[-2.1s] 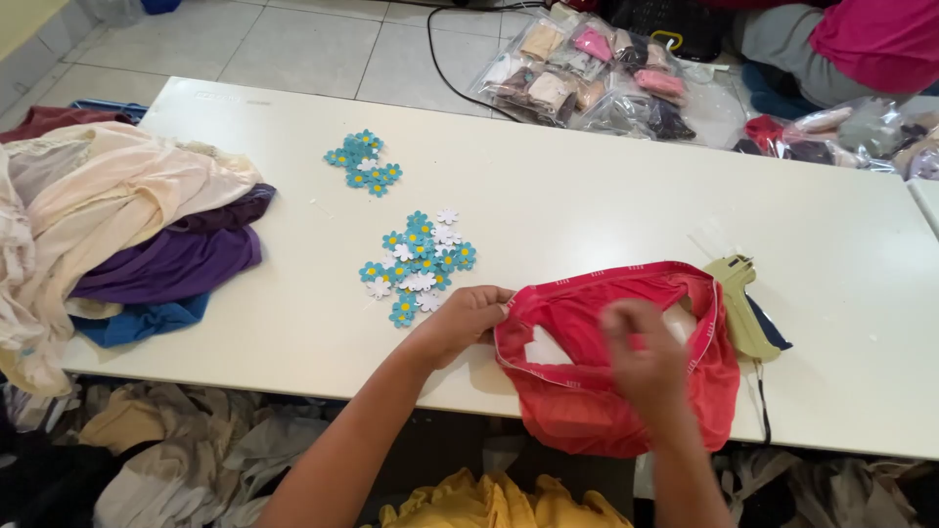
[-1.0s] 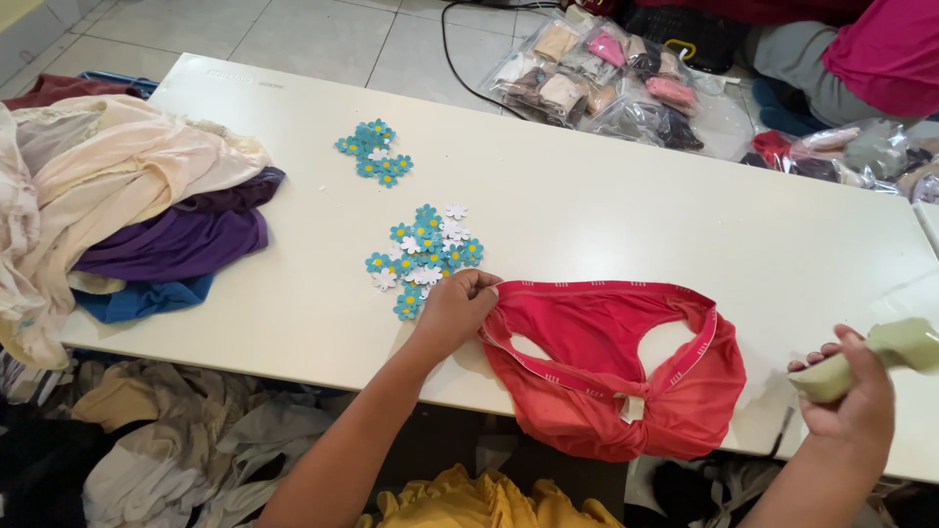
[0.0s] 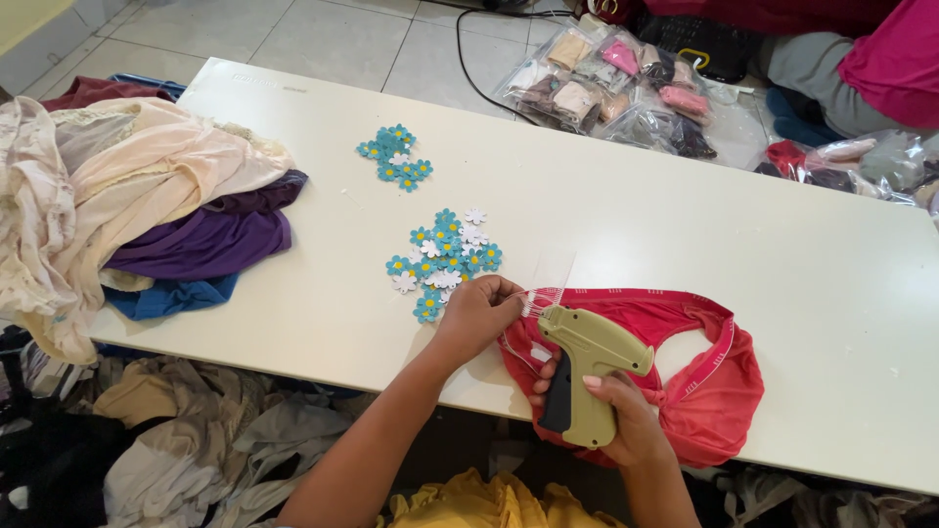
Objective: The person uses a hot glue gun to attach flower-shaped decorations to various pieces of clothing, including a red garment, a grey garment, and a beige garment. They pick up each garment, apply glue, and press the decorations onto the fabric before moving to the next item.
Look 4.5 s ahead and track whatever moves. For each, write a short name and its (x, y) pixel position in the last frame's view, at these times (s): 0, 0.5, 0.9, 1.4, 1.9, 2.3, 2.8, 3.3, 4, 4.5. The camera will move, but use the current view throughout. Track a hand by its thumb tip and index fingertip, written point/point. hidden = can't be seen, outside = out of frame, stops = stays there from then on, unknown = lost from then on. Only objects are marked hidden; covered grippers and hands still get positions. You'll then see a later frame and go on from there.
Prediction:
olive green tagging gun: (590, 364) (599, 354) (611, 353) stops
small blue and white flower tag: (475, 219) (475, 219) (475, 219) (475, 219) (475, 219) (480, 216) (486, 213) (548, 284) (556, 288) hidden
left hand: (522, 297)/(522, 305) (546, 310)/(553, 304) (552, 316)/(555, 294) (548, 316)/(551, 289) (542, 317)/(555, 307) (479, 209)/(461, 198) (470, 201)/(479, 210) (546, 283)/(542, 283) (554, 296)/(546, 286) (555, 305)/(563, 300)
right hand: (584, 378)/(552, 355) (604, 355)/(556, 339) (622, 350)/(571, 335) (619, 353)/(571, 336) (619, 352)/(572, 337) (618, 356)/(576, 334) (615, 355)/(571, 339) (612, 353)/(575, 334) (611, 352)/(571, 331) (603, 358)/(565, 339)

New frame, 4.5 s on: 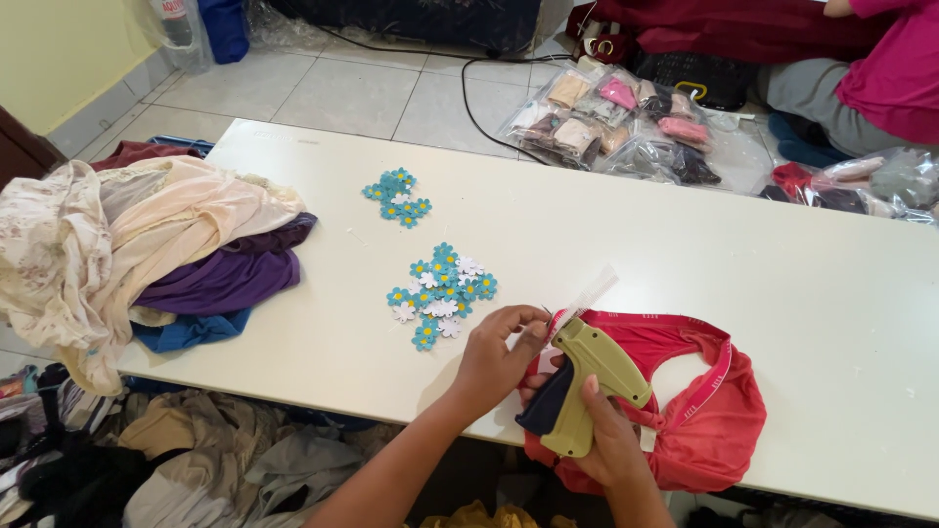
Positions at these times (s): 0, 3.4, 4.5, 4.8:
red underwear: (660, 400) (159, 253) stops
olive green tagging gun: (593, 378) hidden (659, 313) (659, 313)
light grey underwear: hidden (325, 458) (594, 390) (600, 391)
left hand: (539, 326)/(547, 322) (319, 438)/(312, 436) (478, 344)/(473, 339) (499, 359)/(493, 339)
right hand: (589, 378)/(554, 361) (603, 365)/(593, 354) (688, 324)/(688, 313) (538, 433)/(552, 401)

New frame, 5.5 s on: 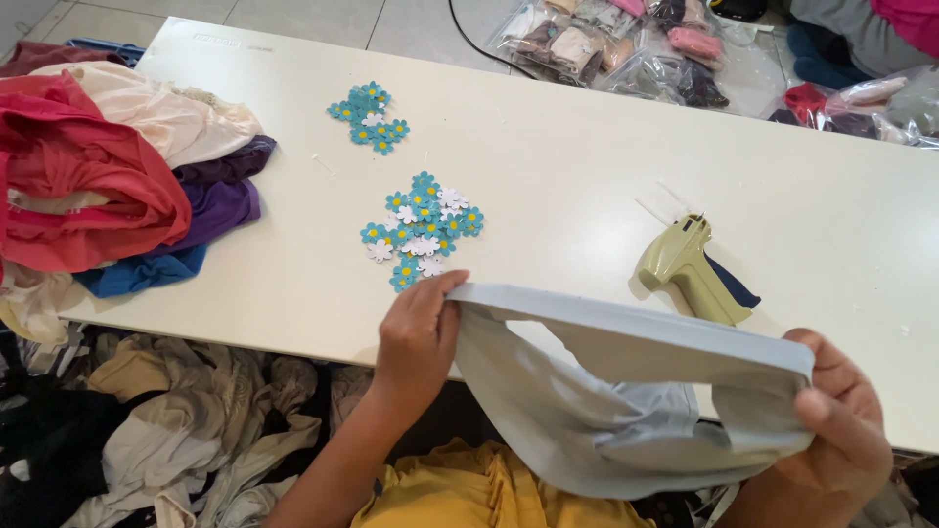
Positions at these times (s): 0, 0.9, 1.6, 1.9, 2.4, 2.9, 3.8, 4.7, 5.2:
olive green tagging gun: (693, 268) (693, 268) (693, 268) (702, 249) (813, 241) (752, 256) (766, 274) stops
light grey underwear: (624, 389) (610, 423) (592, 339) (585, 340) (591, 337) (591, 337) (622, 337) (632, 333) (620, 360)
left hand: (448, 298)/(459, 273) (434, 515)/(435, 492) (482, 280)/(492, 289) (479, 289)/(492, 286) (482, 292)/(494, 295) (476, 300)/(492, 285) (553, 352)/(531, 294) (591, 435)/(602, 433) (536, 403)/(516, 350)
right hand: (808, 400)/(785, 359) (867, 403)/(852, 406) (745, 271)/(728, 278) (682, 296)/(716, 269) (793, 268)/(820, 263) (747, 279)/(789, 272) (584, 308)/(568, 321) (577, 313)/(597, 264) (667, 317)/(706, 274)

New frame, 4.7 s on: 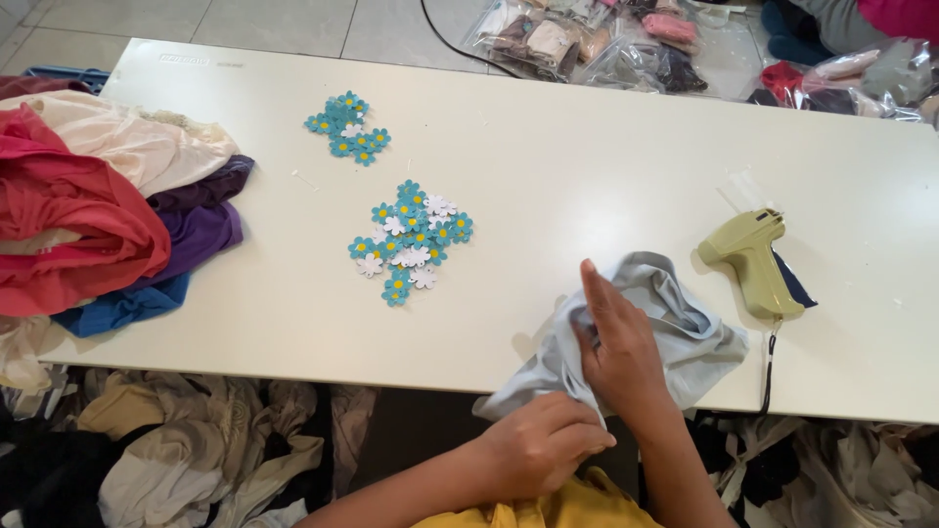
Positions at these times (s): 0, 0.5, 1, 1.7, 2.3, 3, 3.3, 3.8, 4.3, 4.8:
olive green tagging gun: (754, 260) (754, 260) (754, 260) (754, 260) (754, 260) (756, 242) (830, 252) (622, 389) (562, 388) (558, 387)
light grey underwear: (631, 334) (620, 361) (604, 354) (738, 205) (617, 292) (611, 292) (613, 290) (602, 283) stops
left hand: (597, 441)/(608, 439) (539, 412)/(514, 359) (498, 413)/(488, 375) (484, 230)/(480, 237) (501, 375)/(491, 374) (490, 317)/(499, 323) (492, 332)/(496, 325) (487, 322)/(489, 323) (485, 324)/(487, 323) (479, 326)/(483, 322)
right hand: (573, 316)/(590, 267) (664, 312)/(699, 266) (680, 304)/(718, 270) outside (700, 367)/(700, 337) (736, 267)/(782, 245) (820, 261)/(840, 262) (634, 405)/(592, 361) (562, 402)/(530, 379) (557, 401)/(526, 378)

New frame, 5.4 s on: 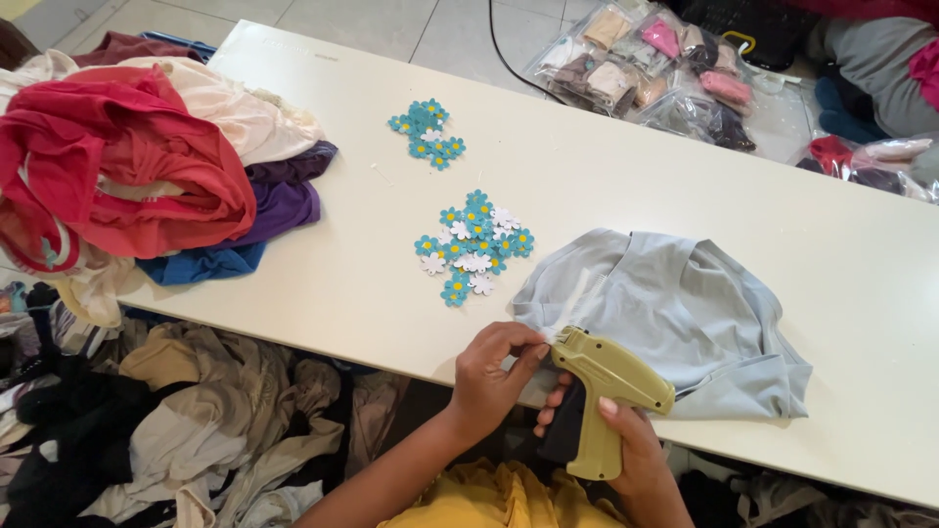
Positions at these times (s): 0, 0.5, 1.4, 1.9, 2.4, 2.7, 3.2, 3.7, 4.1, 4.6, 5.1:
olive green tagging gun: (605, 392) (610, 387) (641, 391) (600, 387) (598, 384) (589, 366) (569, 324) (571, 325) (571, 325) (572, 323) (603, 309)
light grey underwear: (663, 320) (667, 319) (675, 322) (672, 315) (676, 315) (680, 312) (675, 307) (673, 307) (672, 306) (671, 307) (681, 307)
small blue and white flower tag: (503, 219) (503, 219) (503, 219) (503, 219) (510, 220) (515, 223) (538, 244) (542, 250) (542, 250) (544, 252) hidden
left hand: (538, 348)/(535, 338) (548, 351)/(552, 334) (555, 371)/(561, 345) (500, 262)/(515, 251) (507, 237)/(511, 237) (516, 232)/(517, 203) (530, 253)/(536, 237) (536, 256)/(536, 251) (535, 256)/(535, 251) (534, 258)/(532, 240) (542, 261)/(553, 249)
right hand: (604, 401)/(563, 379) (609, 390)/(567, 373) (595, 403)/(616, 352) (602, 371)/(614, 339) (612, 371)/(614, 335) (627, 364)/(605, 315) (583, 326)/(576, 292) (576, 332)/(578, 291) (577, 332)/(579, 291) (570, 334)/(578, 292) (566, 326)/(587, 295)

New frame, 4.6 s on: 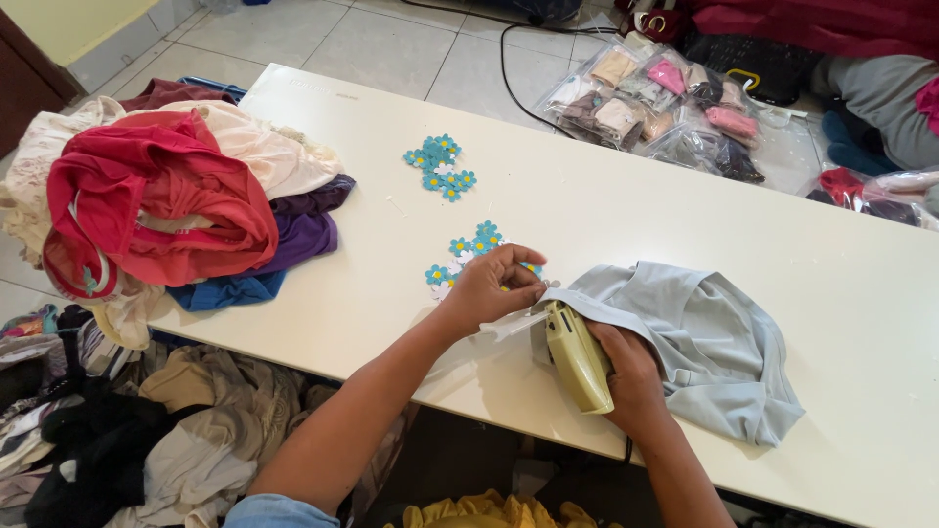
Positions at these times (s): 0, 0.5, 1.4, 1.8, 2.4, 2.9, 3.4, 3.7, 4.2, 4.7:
olive green tagging gun: (578, 356) (606, 344) (602, 341) (606, 344) (609, 344) (615, 344) (766, 390) (757, 403) (731, 400) (727, 401)
light grey underwear: (678, 342) (687, 342) (681, 350) (682, 351) (681, 352) (681, 355) (622, 347) (641, 352) (639, 325) (639, 325)
left hand: (541, 292)/(540, 274) (549, 294)/(560, 283) (549, 290)/(556, 291) (553, 297)/(538, 300) (551, 301)/(547, 291) (548, 296)/(548, 290) (544, 296)/(544, 285) (579, 301)/(577, 282) (691, 373)/(683, 366) (676, 359)/(670, 363)
right hand: (578, 366)/(586, 325) (574, 359)/(593, 328) (588, 349)/(568, 327) (584, 346)/(570, 333) (593, 341)/(571, 335) (605, 340)/(585, 321) (808, 398)/(706, 368) (801, 401)/(708, 385) (767, 401)/(686, 388) (753, 404)/(674, 391)

